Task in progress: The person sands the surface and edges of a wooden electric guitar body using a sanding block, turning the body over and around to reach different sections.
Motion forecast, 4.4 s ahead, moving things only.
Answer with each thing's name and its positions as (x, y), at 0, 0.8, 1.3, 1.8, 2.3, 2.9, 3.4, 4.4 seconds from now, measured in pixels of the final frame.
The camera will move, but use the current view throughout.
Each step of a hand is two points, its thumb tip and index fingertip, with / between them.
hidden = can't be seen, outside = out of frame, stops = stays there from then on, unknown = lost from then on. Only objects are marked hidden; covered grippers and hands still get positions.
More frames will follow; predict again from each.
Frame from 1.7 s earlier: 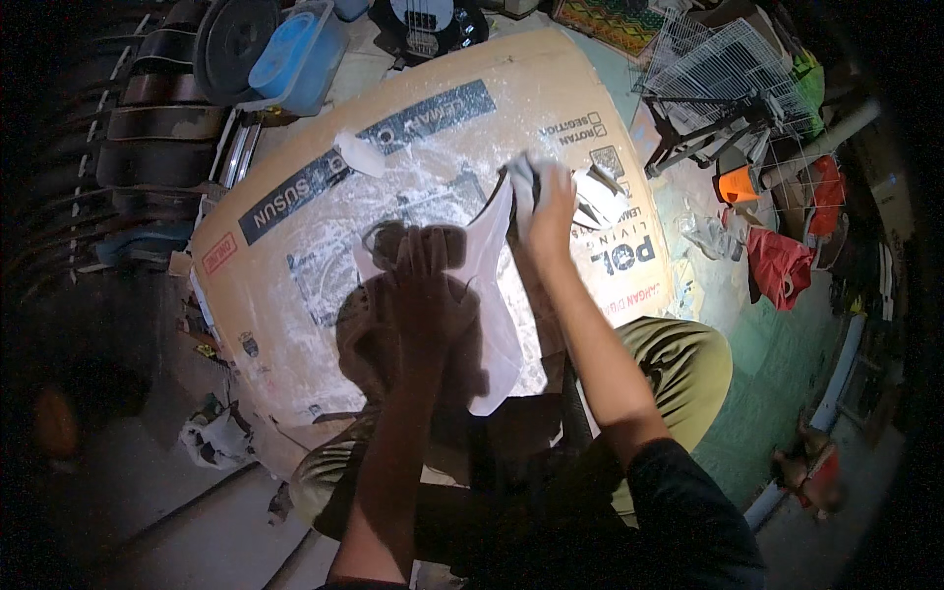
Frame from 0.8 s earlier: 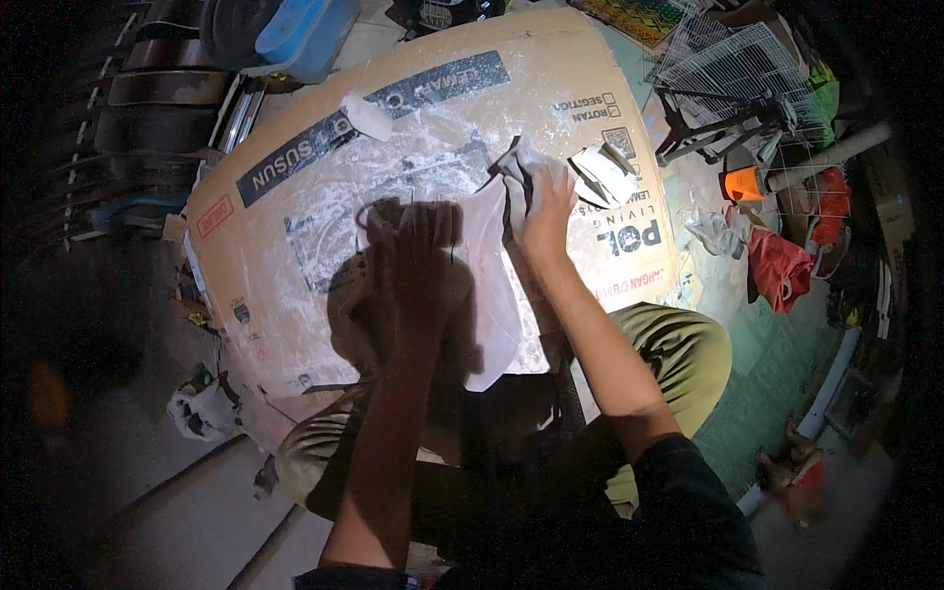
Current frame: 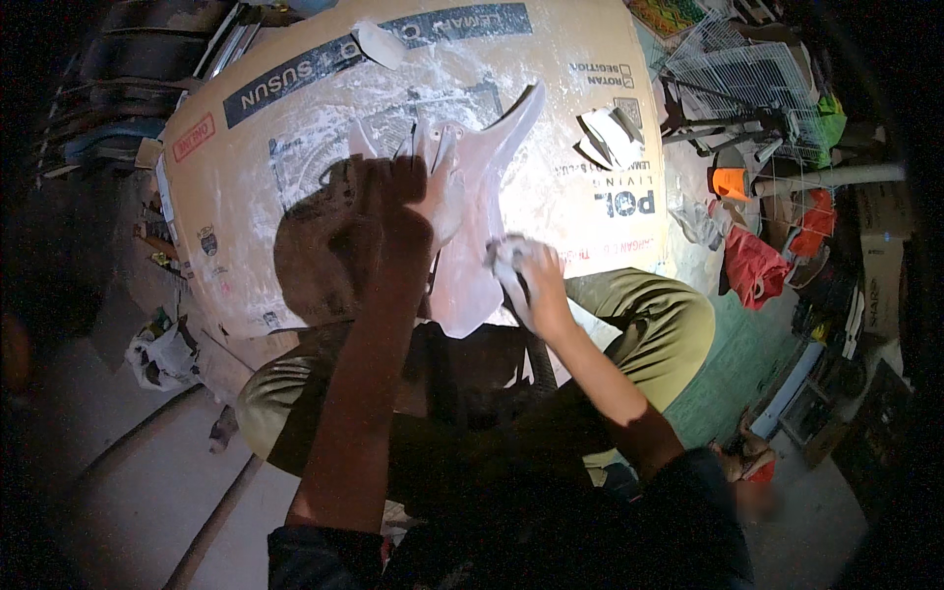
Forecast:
wooden electric guitar body: (440, 221) (438, 226) (452, 222) (433, 224) (411, 200) (430, 205) (420, 193) (424, 200)
gray rectangular sanding block: (506, 265) (500, 253) (503, 195) (509, 294) (577, 270) (552, 268) (556, 265) (561, 264)
left hand: (457, 178)/(446, 134) (449, 177)/(447, 132) (458, 181)/(461, 133) (433, 190)/(437, 139) (474, 305)/(488, 266) (478, 306)/(483, 264) (474, 286)/(461, 248) (383, 267)/(335, 256)
right hand: (499, 272)/(501, 255) (497, 264)/(498, 242) (500, 203)/(506, 182) (507, 310)/(500, 280) (563, 278)/(581, 249) (537, 277)/(557, 250) (545, 272)/(568, 244) (552, 270)/(571, 244)

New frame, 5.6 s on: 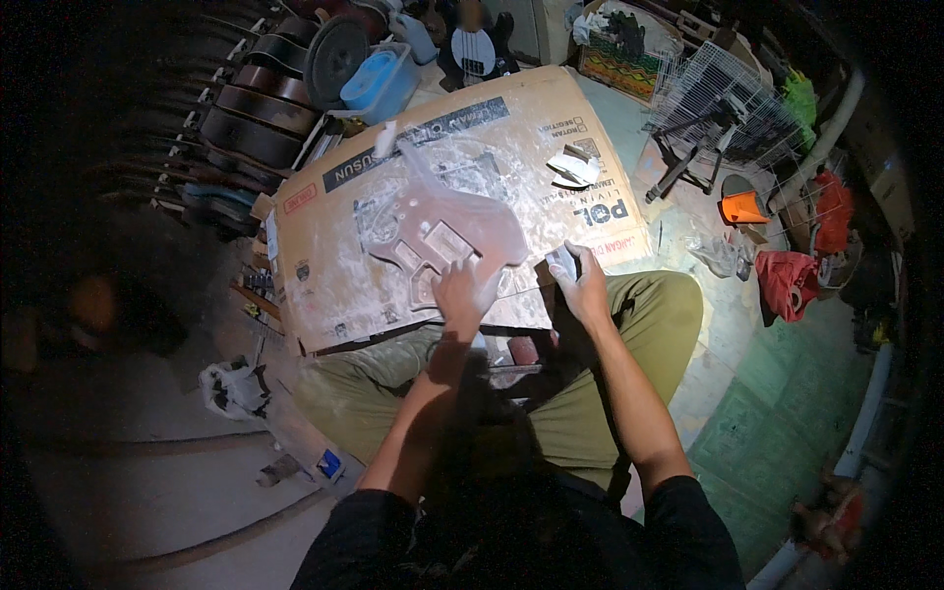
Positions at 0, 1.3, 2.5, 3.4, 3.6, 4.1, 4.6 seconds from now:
gray rectangular sanding block: (562, 265) (523, 301) (549, 285) (531, 289) (547, 263) (592, 230) (562, 266)
left hand: (497, 275)/(469, 266) (473, 318)/(464, 254) (480, 301)/(473, 252) (504, 304)/(483, 250) (502, 300)/(487, 248) (461, 298)/(442, 270) (493, 298)/(471, 309)
right hand: (555, 268)/(568, 246) (532, 314)/(514, 295) (548, 288)/(559, 266) (535, 296)/(530, 279) (548, 270)/(546, 253) (585, 229)/(602, 214) (554, 268)/(571, 251)

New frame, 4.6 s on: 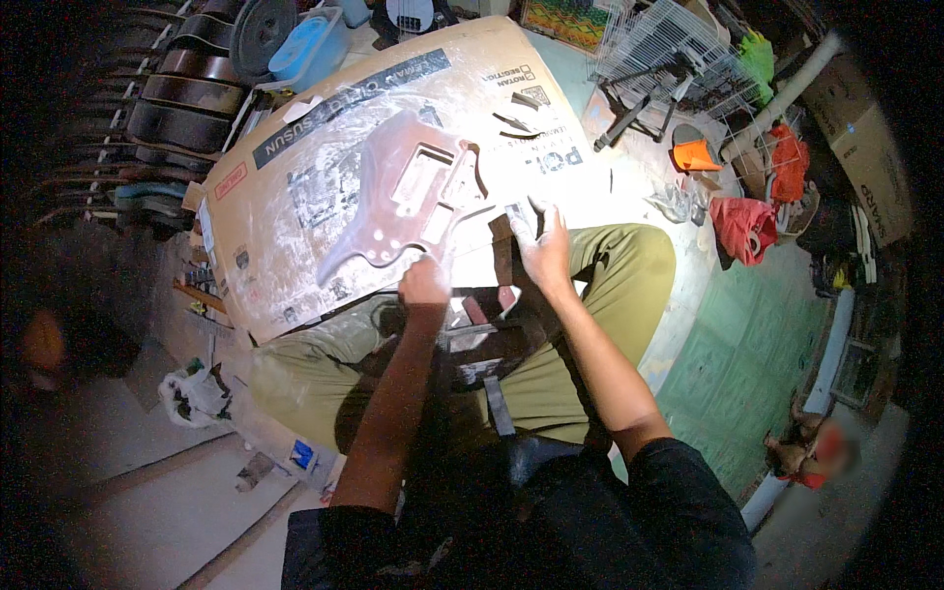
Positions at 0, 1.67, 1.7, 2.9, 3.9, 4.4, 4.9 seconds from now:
wooden electric guitar body: (406, 192) (411, 215) (410, 214) (408, 219) (404, 212) (398, 216) (392, 224)
gray rectangular sanding block: (524, 220) (437, 247) (436, 236) (440, 255) (544, 209) (536, 211) (514, 197)
left hand: (450, 258)/(427, 271) (416, 224)/(388, 175) (416, 223)/(388, 175) (415, 221)/(386, 176) (481, 263)/(451, 226) (398, 265)/(362, 235) (323, 234)/(308, 241)
right hand: (515, 222)/(533, 204) (450, 262)/(432, 244) (447, 252)/(430, 236) (453, 286)/(433, 258) (532, 208)/(541, 188) (549, 190)/(529, 197) (511, 200)/(526, 187)

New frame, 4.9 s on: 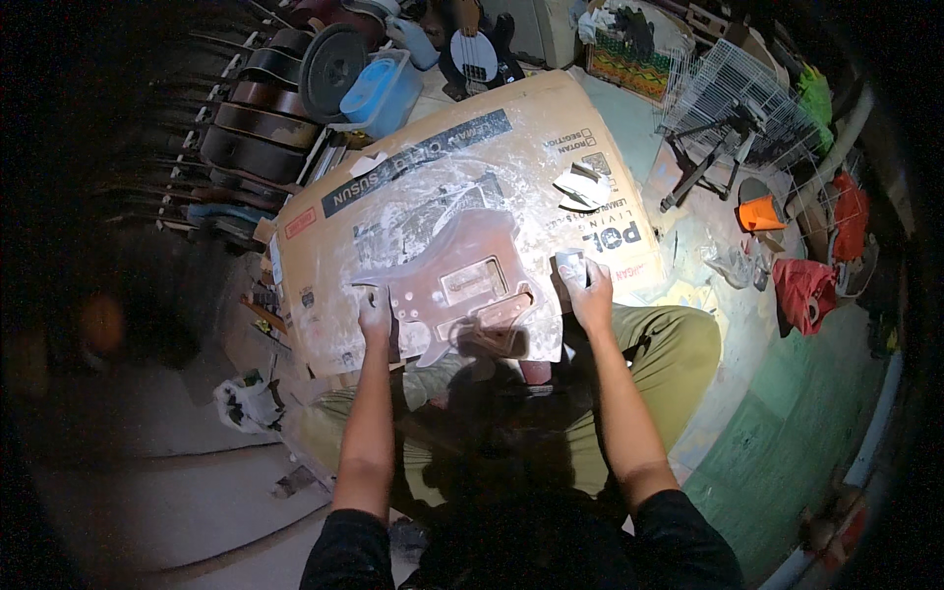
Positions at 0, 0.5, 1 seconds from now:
wooden electric guitar body: (454, 282) (460, 291) (416, 277)
left hand: (387, 287)/(373, 290) (374, 261)/(379, 270) (285, 251)/(298, 250)

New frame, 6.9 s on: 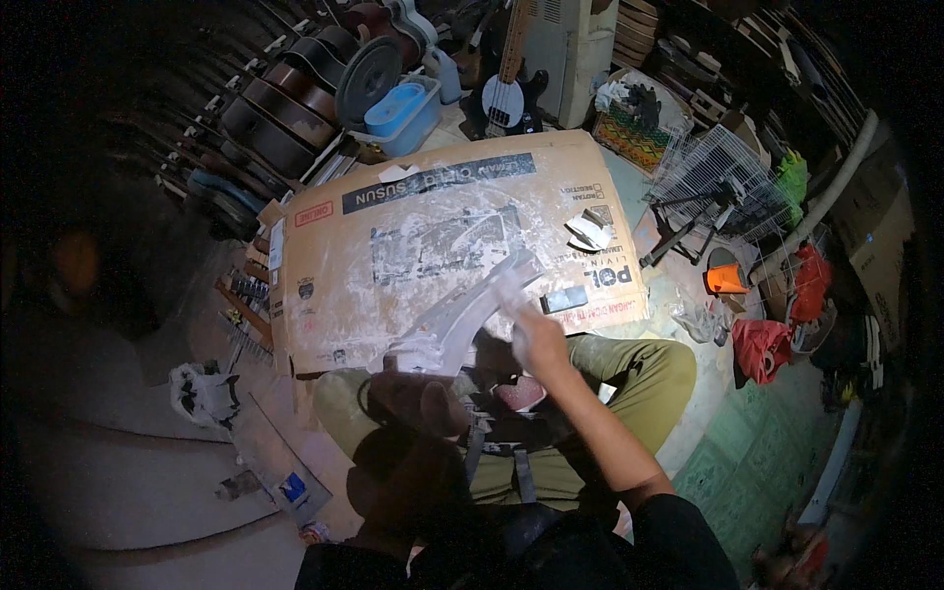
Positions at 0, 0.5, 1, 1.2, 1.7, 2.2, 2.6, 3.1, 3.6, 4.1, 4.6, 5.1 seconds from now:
wooden electric guitar body: hidden hidden hidden (456, 274) (456, 253) (434, 274) (437, 283) (477, 295) (475, 310) (480, 308) (482, 305) (491, 299)
narrow folded sandpaper piece: (510, 291) (526, 301) (560, 287) (538, 326) (591, 309) (591, 328) (541, 339) (457, 332) (429, 373) (427, 377) (454, 361) (468, 332)
right hand: (516, 336)/(500, 316) (533, 309)/(524, 284) (547, 294)/(535, 288) (547, 332)/(541, 324) (604, 318)/(597, 310) (584, 330)/(576, 325) (535, 360)/(531, 331) (463, 368)/(455, 331) (458, 423)/(444, 382) (470, 411)/(447, 380) (480, 389)/(455, 361) (502, 366)/(471, 338)

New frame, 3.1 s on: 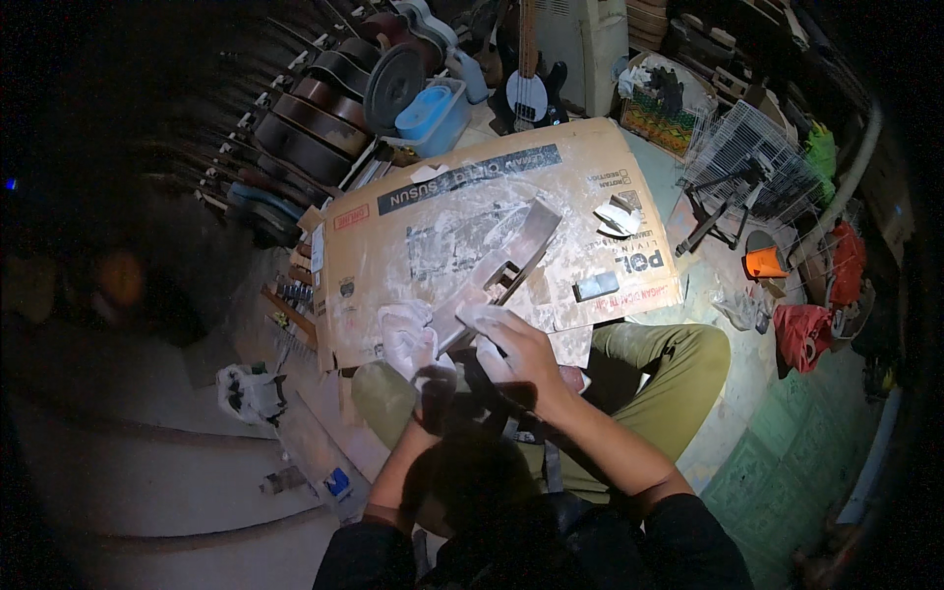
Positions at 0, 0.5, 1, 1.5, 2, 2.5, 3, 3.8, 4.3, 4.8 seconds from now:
wooden electric guitar body: (491, 283) (491, 298) (494, 295) (496, 292) (506, 287) (503, 291) (497, 286) (479, 278) (468, 278) (476, 268)
narrow folded sandpaper piece: (475, 320) (449, 361) (446, 365) (474, 349) (488, 321) (511, 266) (533, 256) (511, 250) (519, 212) (561, 293)
left hand: (435, 368)/(432, 340) (425, 350)/(419, 310) (449, 341)/(410, 301) (447, 342)/(410, 301) (457, 366)/(418, 342) (451, 360)/(427, 347) (436, 353)/(426, 346) (392, 308)/(386, 293) (417, 351)/(423, 344) (353, 279)/(357, 270)
right hand: (482, 356)/(472, 320) (478, 409)/(463, 370) (489, 397)/(466, 367) (500, 376)/(474, 349) (523, 353)/(491, 326) (529, 313)/(501, 283) (558, 284)/(525, 246) (535, 268)/(508, 236) (536, 248)/(507, 224) (574, 316)/(552, 280)

